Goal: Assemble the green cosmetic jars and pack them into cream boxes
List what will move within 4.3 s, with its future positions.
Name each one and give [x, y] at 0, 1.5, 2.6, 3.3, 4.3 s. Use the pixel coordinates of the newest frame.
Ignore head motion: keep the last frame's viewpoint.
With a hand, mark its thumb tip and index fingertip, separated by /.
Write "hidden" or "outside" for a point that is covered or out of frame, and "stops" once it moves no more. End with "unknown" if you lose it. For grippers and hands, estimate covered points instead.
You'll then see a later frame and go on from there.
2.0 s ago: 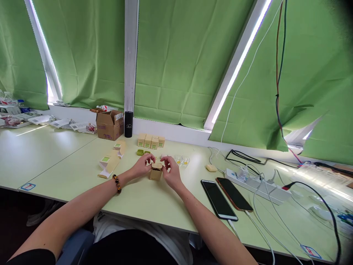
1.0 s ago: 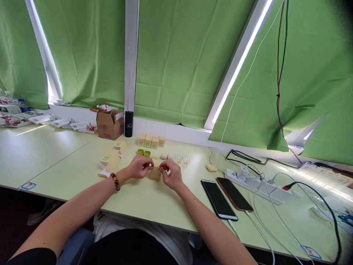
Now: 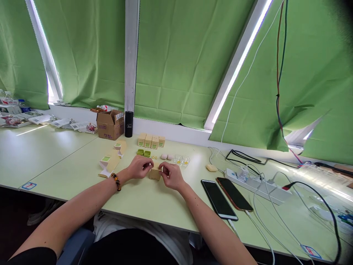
small cream box: [156, 174] [155, 169] [163, 150] hidden [162, 144]
left hand: [150, 166]/[152, 167] [147, 164]/[148, 167] [158, 150]/[167, 145] [162, 148]/[167, 144] [167, 154]/[166, 149]
right hand: [162, 174]/[160, 171] [164, 167]/[166, 171] [164, 170]/[165, 170] stops

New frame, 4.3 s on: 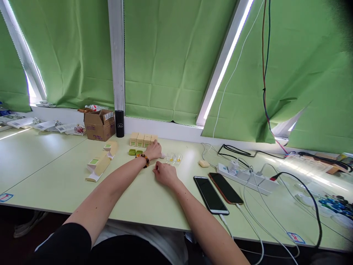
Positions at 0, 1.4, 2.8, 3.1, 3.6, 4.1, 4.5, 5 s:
green square jar shell: [139, 153] [139, 153] [148, 159] [151, 160] [143, 155] [139, 153] [138, 152] [141, 154]
left hand: [160, 153]/[159, 148] [140, 157]/[141, 151] [146, 153]/[148, 157] [148, 157]/[148, 157] [145, 156]/[148, 153] [140, 152]/[142, 149] [139, 152]/[142, 148] [142, 154]/[145, 147]
right hand: [156, 170]/[157, 169] [156, 170]/[158, 170] [150, 165]/[153, 155] [150, 165]/[152, 156] [153, 164]/[152, 155] [153, 159]/[150, 158] [151, 157]/[148, 158] [157, 156]/[158, 156]

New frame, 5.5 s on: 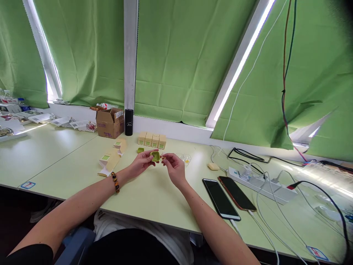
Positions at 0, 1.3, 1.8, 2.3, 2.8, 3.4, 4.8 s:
left hand: [155, 157]/[159, 150] [158, 162]/[163, 161] [159, 164]/[162, 161] [159, 165]/[162, 163] [158, 163]/[162, 162] [160, 163]/[158, 155] [155, 157]/[155, 159]
right hand: [164, 159]/[163, 156] [164, 162]/[161, 161] [163, 162]/[160, 162] [162, 162]/[160, 163] [162, 163]/[159, 162] [159, 164]/[160, 154] [160, 164]/[161, 155]

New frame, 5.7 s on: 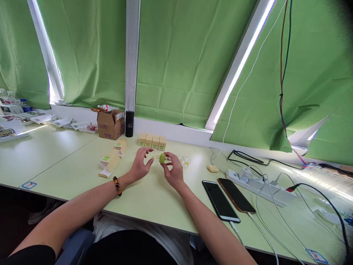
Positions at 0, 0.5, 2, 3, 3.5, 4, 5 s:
green square jar shell: [162, 158] [159, 160] [158, 159] [159, 158] [158, 159] [157, 160] [153, 153]
left hand: [152, 159]/[153, 151] [158, 163]/[161, 154] [158, 163]/[159, 154] [158, 163]/[159, 153] [156, 155]/[155, 163] [155, 155]/[156, 168] [155, 156]/[155, 149]
right hand: [163, 163]/[164, 153] [161, 165]/[162, 155] [162, 164]/[157, 161] [162, 164]/[157, 158] [161, 165]/[160, 154] [158, 166]/[158, 155] [178, 155]/[176, 154]

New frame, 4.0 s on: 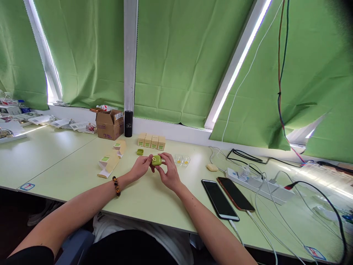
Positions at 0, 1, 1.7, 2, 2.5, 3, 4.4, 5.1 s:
green square jar shell: [156, 160] [152, 153] [149, 152] [149, 151] [149, 146] [152, 148] [159, 154] [159, 156]
left hand: [154, 155]/[155, 168] [154, 156]/[154, 149] [151, 154]/[151, 149] [151, 154]/[151, 147] [152, 148]/[151, 142] [154, 149]/[155, 146] [160, 157]/[159, 150] [162, 160]/[160, 151]
right hand: [158, 166]/[157, 155] [177, 155]/[175, 153] [173, 159]/[171, 155] [173, 157]/[170, 154] [168, 152]/[165, 150] [167, 155]/[166, 149] [163, 155]/[164, 154] [163, 155]/[163, 154]

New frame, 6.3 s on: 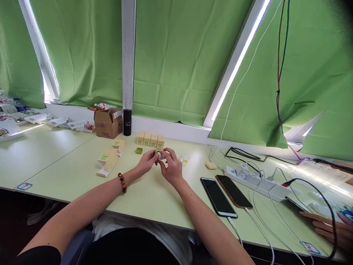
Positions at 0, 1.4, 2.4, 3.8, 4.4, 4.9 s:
left hand: [161, 154]/[162, 155] [159, 155]/[159, 151] [162, 155]/[162, 156] [155, 150]/[164, 157] [160, 163]/[163, 150] [156, 155]/[154, 147]
right hand: [160, 159]/[159, 152] [162, 159]/[158, 150] [160, 159]/[158, 150] [159, 160]/[160, 152] [160, 155]/[164, 149] [176, 154]/[173, 150]

